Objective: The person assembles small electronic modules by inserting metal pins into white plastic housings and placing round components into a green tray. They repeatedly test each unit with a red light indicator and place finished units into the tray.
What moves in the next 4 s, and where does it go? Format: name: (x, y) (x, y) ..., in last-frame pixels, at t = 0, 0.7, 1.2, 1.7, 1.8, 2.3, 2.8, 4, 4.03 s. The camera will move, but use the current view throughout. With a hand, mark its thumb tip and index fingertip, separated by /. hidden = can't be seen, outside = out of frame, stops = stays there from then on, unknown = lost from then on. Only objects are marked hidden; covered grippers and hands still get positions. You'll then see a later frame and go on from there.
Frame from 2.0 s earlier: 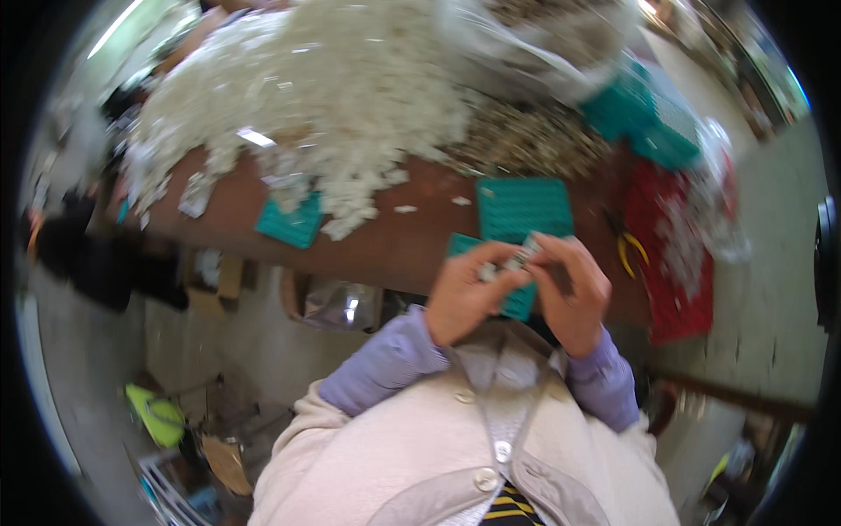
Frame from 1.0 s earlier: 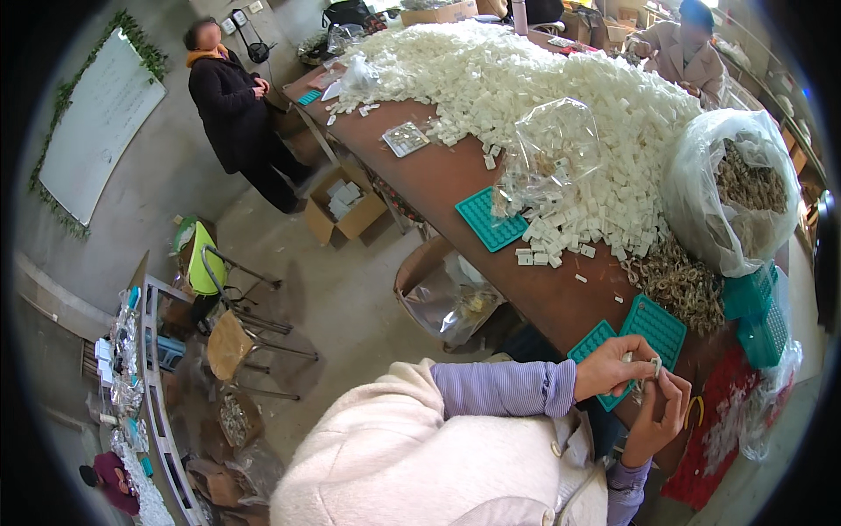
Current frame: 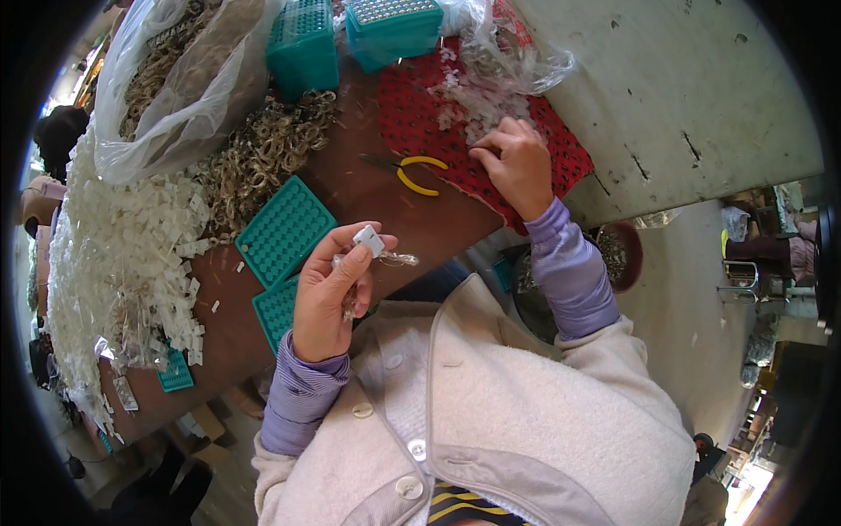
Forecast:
white plastic housing with LED string: (369, 241) (372, 247) (363, 252) (260, 267) (254, 273) (304, 281) (281, 313) hidden hidden
coiled LED wire string: hidden hidden hidden hidden hidden (375, 138) (335, 246) (297, 288) (297, 287)
left hand: (355, 247)/(369, 227) (359, 249)/(381, 230) (348, 248)/(366, 252) (242, 259)/(270, 255) (232, 262)/(257, 256) (288, 248)/(304, 232) (308, 275)/(291, 262) (205, 245)/(200, 235) (206, 244)/(202, 234)
right hand: (479, 146)/(485, 142) (468, 155)/(464, 154) (381, 248)/(380, 247) (289, 221)/(298, 203) (273, 193)/(276, 179) (374, 146)/(378, 139) (342, 251)/(335, 252) (311, 281)/(311, 280) (309, 283)/(310, 281)

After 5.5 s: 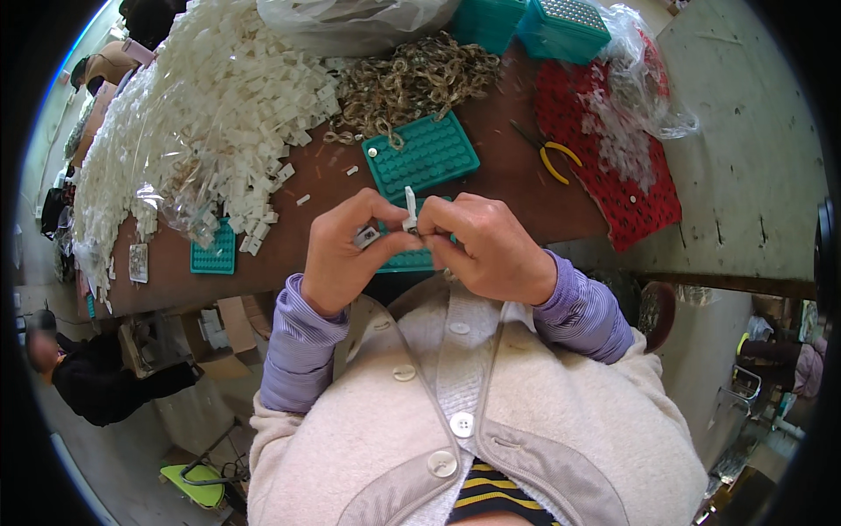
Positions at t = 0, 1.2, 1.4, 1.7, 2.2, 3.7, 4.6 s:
white plastic housing: (410, 210) (342, 169) (356, 171) (398, 161) (407, 156) (358, 276) (416, 185)
coiled LED wire string: (420, 233) (372, 202) (386, 207) (402, 208) (426, 208) (367, 330) (444, 238)
empty green plastic tray: (420, 155) (420, 155) (420, 155) (420, 155) (444, 143) (430, 232) (414, 229)
left hand: (413, 238)/(395, 219) (335, 188)/(347, 176) (349, 191)/(359, 176) (402, 193)/(401, 181) (400, 180)/(408, 168) (351, 299)/(368, 265) (415, 205)/(420, 196)
right hand: (432, 239)/(433, 237) (381, 157)/(379, 151) (377, 174)/(381, 169) (420, 191)/(408, 181) (485, 158)/(482, 126) (469, 266)/(453, 215) (463, 174)/(453, 168)

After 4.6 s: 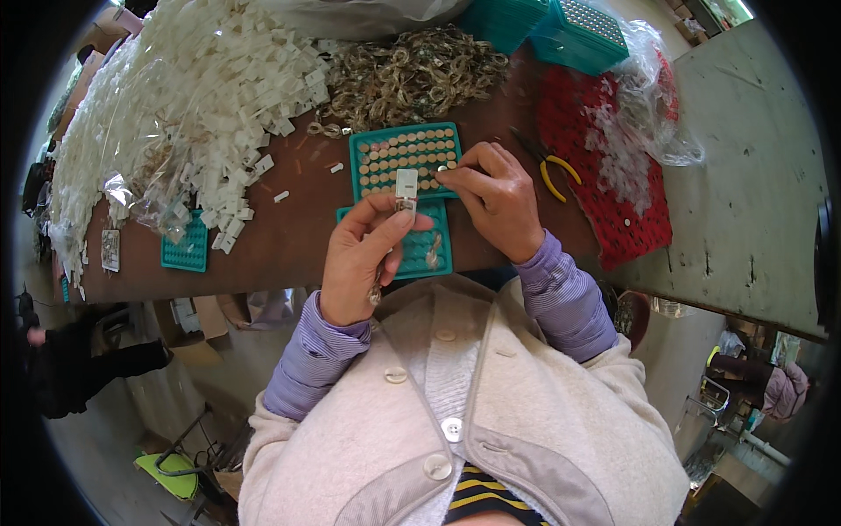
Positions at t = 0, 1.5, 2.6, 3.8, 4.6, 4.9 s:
white plastic housing: (406, 191) (435, 206) (423, 197) (427, 209) (435, 215) (425, 205)
coiled LED wire string: (432, 251) (434, 267) (430, 253) hidden (437, 271) (414, 264)
left hand: (403, 214)/(409, 202) (431, 236)/(428, 214) (418, 224)/(419, 201) (424, 230)/(424, 207) (437, 243)/(433, 220) (419, 226)/(422, 215)
right hand: (457, 181)/(447, 174) (449, 231)/(445, 216) (436, 226)/(434, 213) (439, 224)/(440, 204) (444, 227)/(449, 210) (450, 215)/(446, 198)

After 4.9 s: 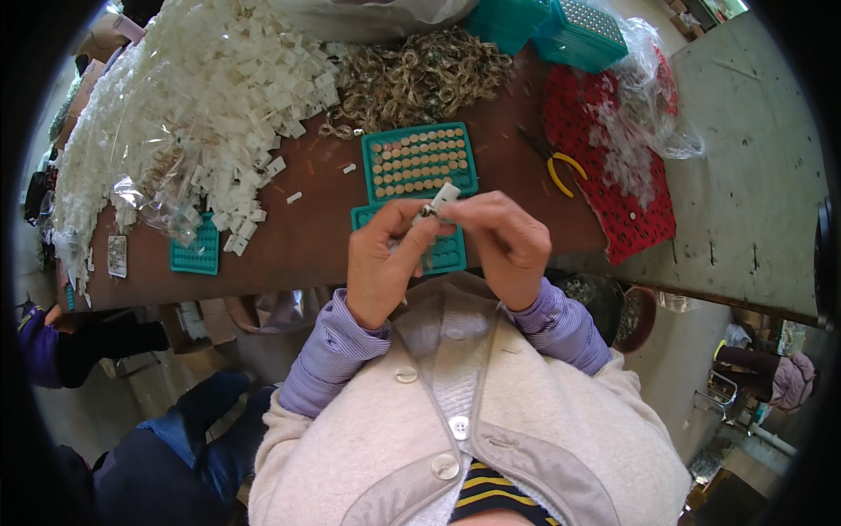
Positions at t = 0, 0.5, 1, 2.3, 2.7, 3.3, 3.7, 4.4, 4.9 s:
white plastic housing with LED string: hidden hidden hidden hidden (465, 252) (430, 234) (403, 220) (380, 189) hidden
white plastic housing: (439, 203) (461, 218) (483, 211) (548, 214) (502, 213) (474, 205) (432, 174) (376, 164) (398, 201)
coiled LED wire string: (428, 260) (466, 266) hidden (542, 248) (507, 257) (467, 233) (433, 214) (373, 223) (380, 230)
left hand: (433, 223)/(435, 213) (448, 225)/(456, 218) (488, 217)/(481, 221) (547, 226)/(542, 209) (493, 214)/(504, 204) (469, 209)/(472, 203) (419, 169)/(437, 164) (357, 150)/(389, 164) (386, 165)/(412, 166)
right hand: (464, 211)/(460, 195) (477, 209)/(483, 204) (489, 233)/(508, 222) (561, 213)/(563, 212) (532, 219)/(545, 218) (489, 215)/(497, 213) (475, 183)/(483, 177) (447, 120)/(466, 112) (525, 79)/(523, 64)

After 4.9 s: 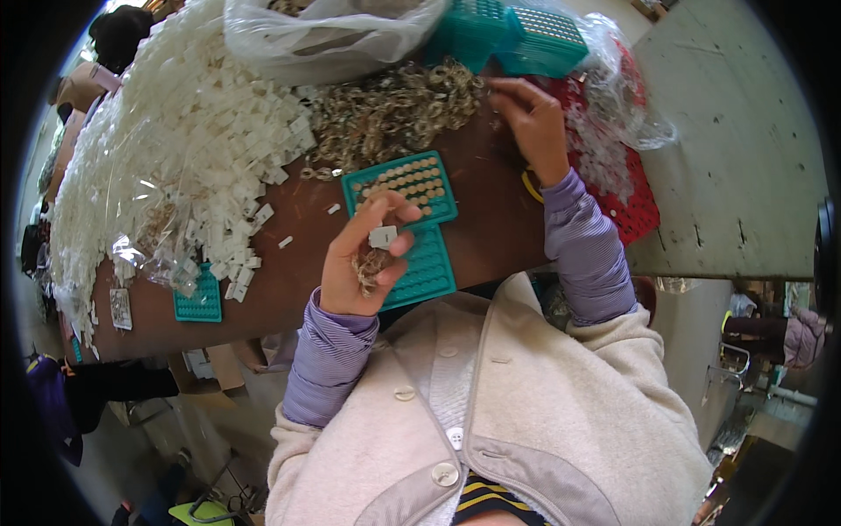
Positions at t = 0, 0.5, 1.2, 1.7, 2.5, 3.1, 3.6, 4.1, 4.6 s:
white plastic housing: (382, 237) (421, 218) (406, 243) (381, 241) (343, 238) (367, 262) (368, 257) (370, 253) (382, 262)
coiled LED wire string: (491, 100) (461, 199) (448, 224) (426, 234) (398, 215) (416, 247) (423, 249) hidden hidden
white plastic housing: hidden hidden hidden hidden (364, 204) (396, 228) (411, 232) (393, 229) (404, 233)
left hand: (366, 204)/(391, 202) (459, 212)/(453, 193) (442, 242)/(438, 219) (284, 157)/(267, 149) (373, 226)/(377, 219) (402, 262)/(380, 242) (417, 264)/(396, 245) (402, 242)/(400, 242) (415, 255)/(412, 251)
right hand: (490, 97)/(487, 82) (469, 199)/(464, 164) (461, 232)/(466, 231) (446, 239)/(449, 233) (421, 220)/(417, 220) (420, 242)/(420, 249) (437, 259)/(439, 258) (436, 243)/(436, 245) (431, 256)/(429, 258)

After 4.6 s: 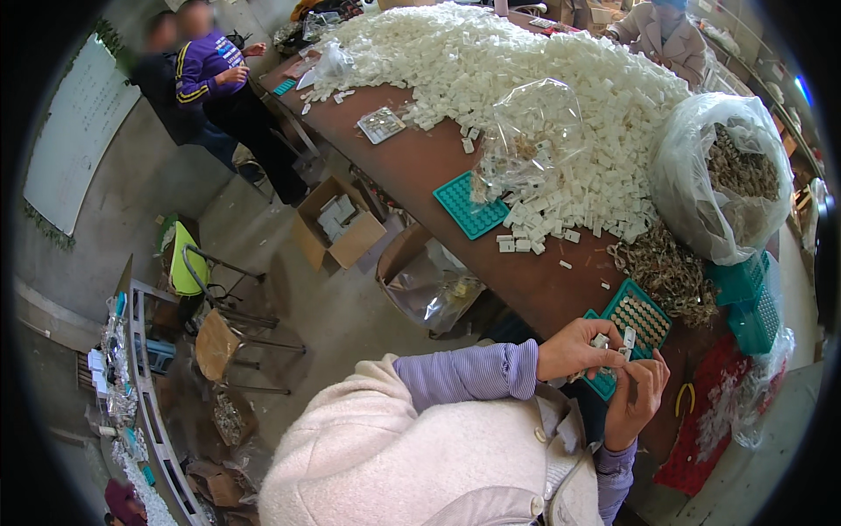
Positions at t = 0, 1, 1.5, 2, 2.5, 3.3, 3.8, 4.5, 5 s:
white plastic housing: (599, 342) (596, 335) (600, 345) (566, 298) (587, 328) (600, 355) (593, 328) hidden hidden
coiled LED wire string: hidden hidden hidden (596, 330) (605, 367) (607, 387) (605, 357) hidden hidden
white plastic housing: (628, 342) (623, 344) (629, 348) (599, 289) (622, 331) (635, 359) (623, 329) (631, 344) (633, 362)
left hand: (621, 358)/(616, 356) (617, 345)/(613, 350) (623, 361)/(619, 360) (590, 296)/(598, 295) (607, 327)/(615, 329) (616, 373)/(622, 360) (614, 342)/(616, 330) (617, 334)/(618, 328) (632, 345)/(633, 340)
right hand: (622, 369)/(625, 368) (622, 370)/(626, 372) (621, 375)/(627, 372) (641, 365)/(651, 355) (634, 351)/(638, 343) (632, 372)/(640, 366) (629, 346)/(636, 342) (642, 363)/(653, 364) (640, 371)/(656, 375)

